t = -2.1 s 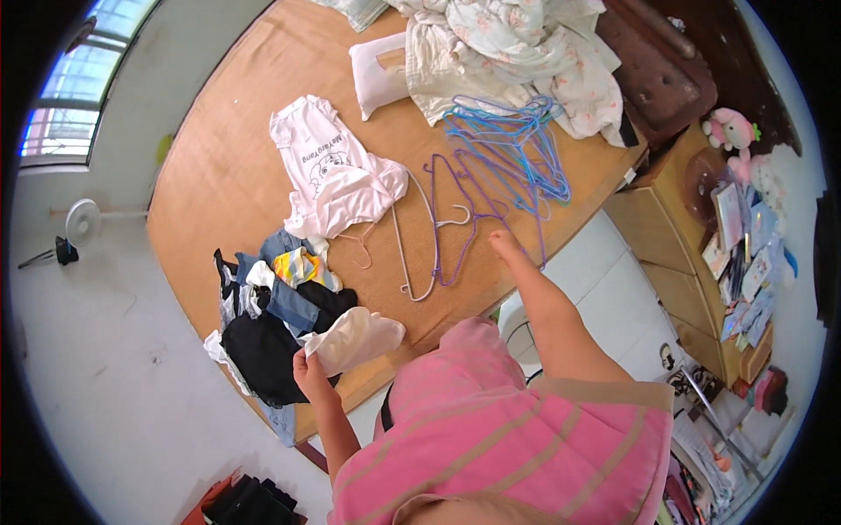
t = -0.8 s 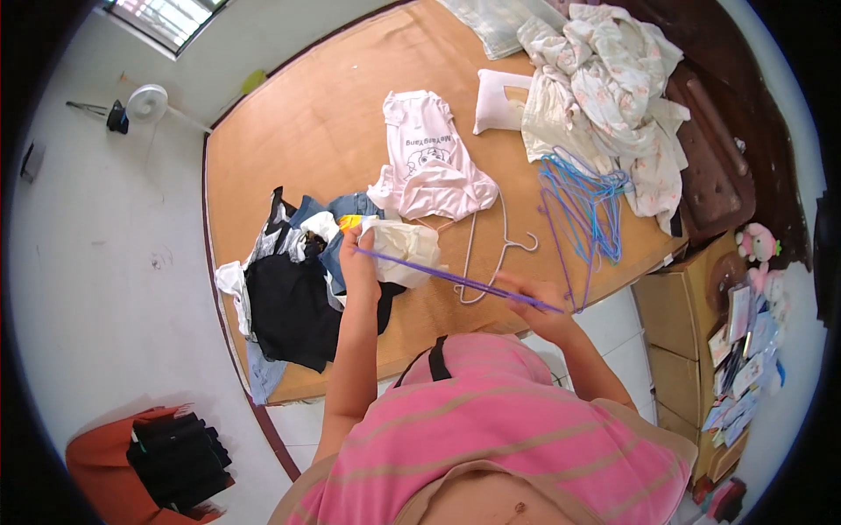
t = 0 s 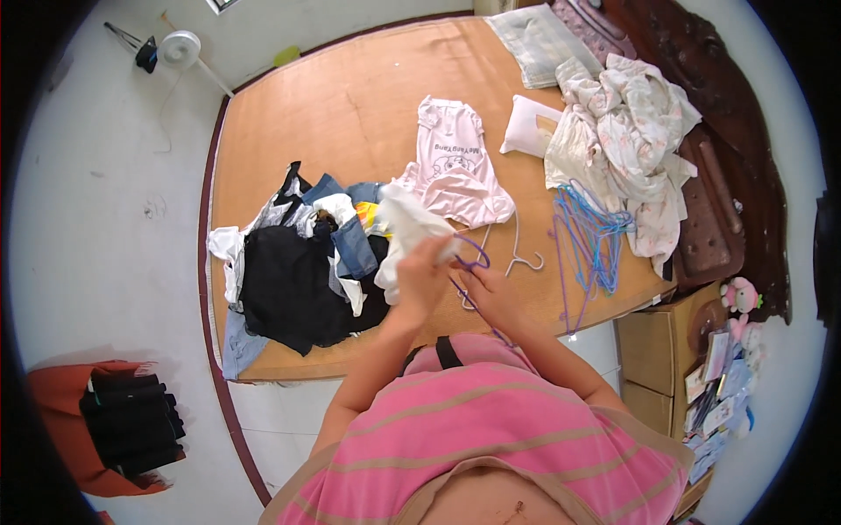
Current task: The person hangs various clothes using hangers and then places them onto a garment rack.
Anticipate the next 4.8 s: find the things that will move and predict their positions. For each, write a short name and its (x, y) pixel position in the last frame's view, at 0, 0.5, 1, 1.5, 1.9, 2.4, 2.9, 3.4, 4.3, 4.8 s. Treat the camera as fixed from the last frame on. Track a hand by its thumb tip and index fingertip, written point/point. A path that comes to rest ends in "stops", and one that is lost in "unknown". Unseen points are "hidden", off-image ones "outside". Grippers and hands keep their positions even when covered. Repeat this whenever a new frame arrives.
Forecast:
white shorts: (410, 234) (476, 181) (494, 174) (493, 270) (493, 264) (467, 276) (500, 256) (456, 155) (438, 194) (438, 194)
purple hanger: (467, 282) (492, 197) (511, 185) (485, 232) (522, 231) (512, 277) (516, 202) (499, 185) (430, 251) (430, 251)
black lace-trimmed shorts: (292, 286) (292, 286) (292, 286) (292, 286) (292, 286) (292, 286) (292, 286) (292, 286) (274, 284) (427, 257)
left hand: (434, 253)/(442, 233) (452, 272)/(441, 248) (467, 280)/(459, 254) (440, 253)/(419, 219) (372, 248)/(371, 242) (403, 295)/(394, 291) (377, 322)/(372, 324) (354, 335)/(357, 341) (342, 290)/(359, 280) (407, 334)/(411, 327)
right hand: (463, 278)/(460, 276) (504, 168)/(507, 187) (522, 166)/(513, 185) (483, 240)/(492, 241) (521, 239)/(529, 240) (519, 274)/(514, 273) (518, 200)/(523, 207) (476, 188)/(462, 177) (405, 292)/(400, 304) (435, 208)/(424, 196)

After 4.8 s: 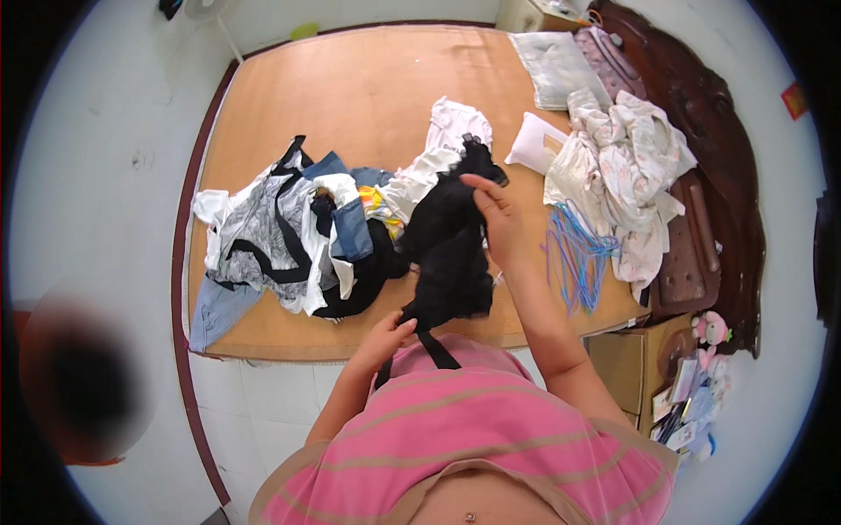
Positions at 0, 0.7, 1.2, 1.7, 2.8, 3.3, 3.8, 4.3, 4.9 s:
black lace-trimmed shorts: (449, 243) (446, 289) (429, 274) (456, 270) (384, 284) (408, 296) (422, 289) (437, 281) (427, 258)
purple hanger: (555, 262) (555, 262) (555, 262) (555, 262) (535, 290) (505, 260) (511, 304) stops
light blue hanger: hidden hidden hidden hidden hidden (569, 266) (555, 268) (565, 247) (540, 246)
left hand: (416, 318)/(418, 312) (442, 264)/(454, 263) (427, 247)/(432, 245) (373, 226)/(378, 206) (354, 275)/(354, 266) (395, 281)/(393, 275) (415, 270)/(413, 261) (420, 258)/(422, 249) (400, 201)/(396, 201)
right hand: (475, 195)/(464, 182) (448, 266)/(449, 252) (473, 247)/(482, 226) (540, 227)/(542, 209) (544, 316)/(554, 313) (530, 299)/(533, 297) (558, 295)/(565, 288) (566, 284)/(567, 280) (558, 275)/(552, 260)

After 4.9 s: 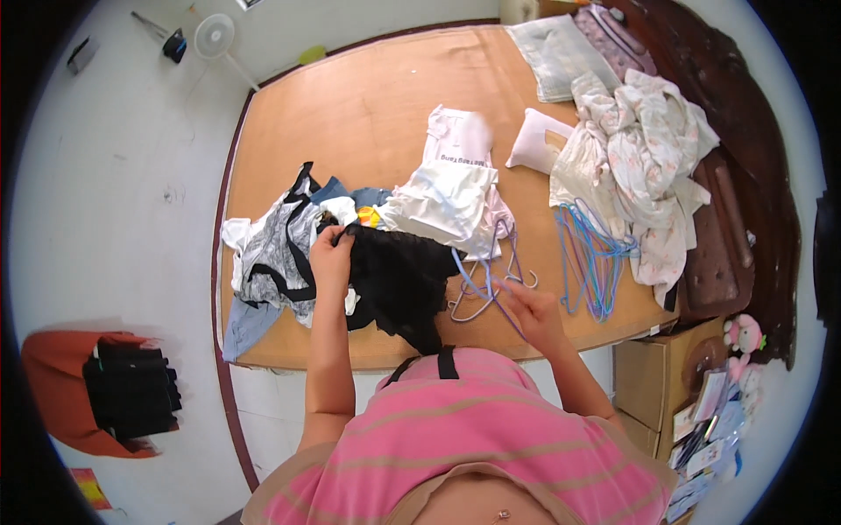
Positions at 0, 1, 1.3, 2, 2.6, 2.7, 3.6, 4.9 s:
white shorts: (444, 203) (444, 203) (444, 203) (444, 203) (444, 203) (444, 203) (444, 203) (408, 202)
purple hanger: (427, 261) (427, 261) (427, 261) (427, 261) (427, 261) (427, 261) (427, 261) (434, 204)
black lace-trimmed shorts: (401, 278) (449, 234) (475, 255) (473, 302) (439, 232) (430, 220) (474, 94) (471, 176)
light blue hanger: (480, 269) (484, 239) (468, 233) (496, 260) (516, 216) (518, 215) (480, 96) (447, 209)
pink hanger: hidden hidden hidden hidden hidden hidden (415, 262) (428, 200)
left hand: (351, 232)/(350, 232) (416, 289)/(410, 258) (426, 292)/(426, 272) (401, 241)/(393, 232) (436, 276)/(428, 251) (471, 302)/(467, 265) (404, 342)/(400, 331) (406, 361)/(401, 352)
right hand: (509, 298)/(501, 283) (496, 204)/(500, 242) (474, 223)/(482, 241) (488, 262)/(502, 281) (536, 218)/(519, 230) (544, 213)/(522, 222) (481, 116)/(477, 112) (464, 219)/(467, 218)

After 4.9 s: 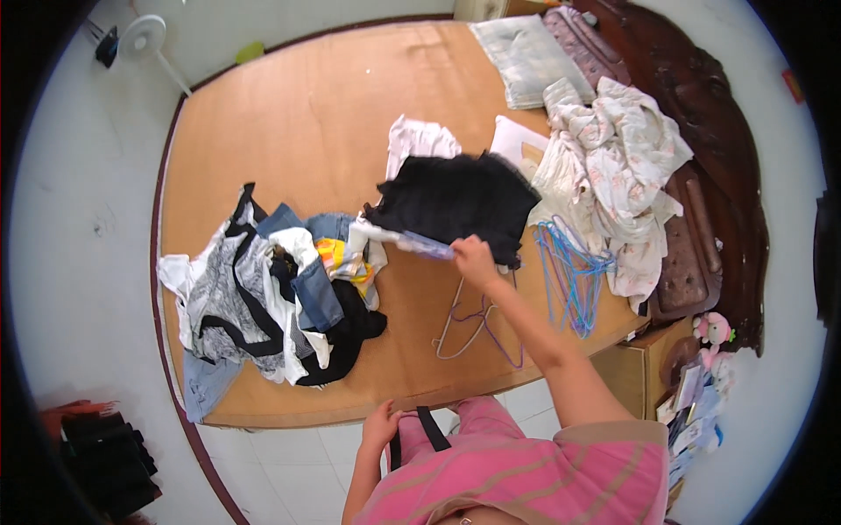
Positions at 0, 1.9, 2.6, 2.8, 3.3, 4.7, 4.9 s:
white shorts: (374, 231) hidden outside outside outside hidden outside
purple hanger: (420, 244) outside outside outside outside hidden hidden
black lace-trimmed shorts: (457, 203) outside outside outside outside outside outside
light blue hanger: (431, 245) outside outside outside outside hidden hidden
pink printed T-shirt: (420, 140) outside outside outside outside hidden outside
pink hanger: (413, 240) outside outside outside outside hidden hidden
left hand: (399, 412)/(389, 401) outside outside outside outside outside outside
right hand: (451, 255)/(454, 254) outside outside outside outside outside outside

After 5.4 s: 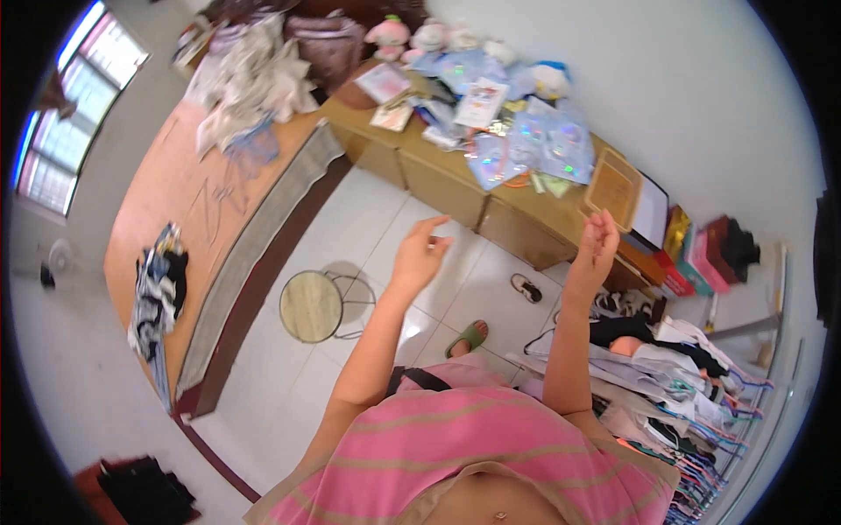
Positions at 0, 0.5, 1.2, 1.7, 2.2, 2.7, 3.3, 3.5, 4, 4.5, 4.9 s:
gray patterned garment with black trim: (151, 302) (151, 302) (151, 302) (151, 302) (151, 302) (151, 302) (151, 302) (151, 302) (127, 292) (137, 290) (135, 291)
left hand: (447, 242)/(444, 222) (199, 378)/(200, 370) (160, 393)/(163, 388) (148, 343)/(152, 340) (167, 321)/(166, 319) (178, 324)/(175, 321) (190, 318)/(192, 318) (193, 324)/(194, 324) (175, 323)/(168, 320) (196, 300)/(201, 312) (194, 295)/(200, 307)
right hand: (593, 230)/(604, 215) (264, 310)/(263, 291) (152, 322)/(152, 319) (143, 293)/(143, 292) (145, 285)/(148, 284) (153, 297)/(157, 295) (203, 262)/(207, 262) (227, 238)/(232, 235) (243, 230)/(247, 221) (252, 225)/(252, 224) (239, 229)/(241, 229)

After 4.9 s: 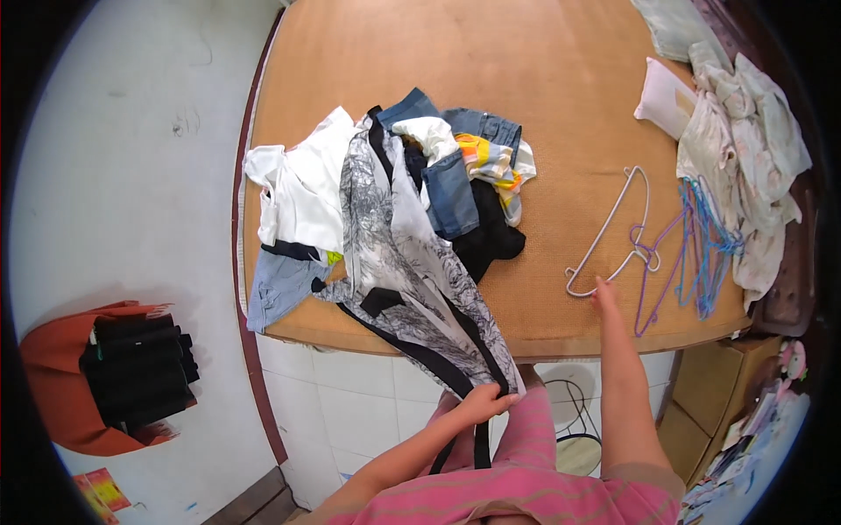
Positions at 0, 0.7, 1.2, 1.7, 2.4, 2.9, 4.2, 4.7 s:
white hanger: (615, 234) (624, 253) (653, 309) (715, 363) hidden hidden (631, 439) (563, 508)
gray patterned garment with black trim: (401, 269) (422, 275) (430, 271) (473, 312) (603, 377) (629, 320) (503, 292) (518, 400)
left hand: (518, 397)/(499, 401) (504, 398)/(501, 385) (518, 355)/(518, 333) (584, 385)/(592, 363) (448, 215)/(411, 162) (253, 125)/(282, 87) (236, 449)/(224, 445) outside
right hand: (598, 280)/(600, 283) (602, 301)/(604, 297) (622, 356)/(625, 354) (596, 386)/(611, 368) unknown

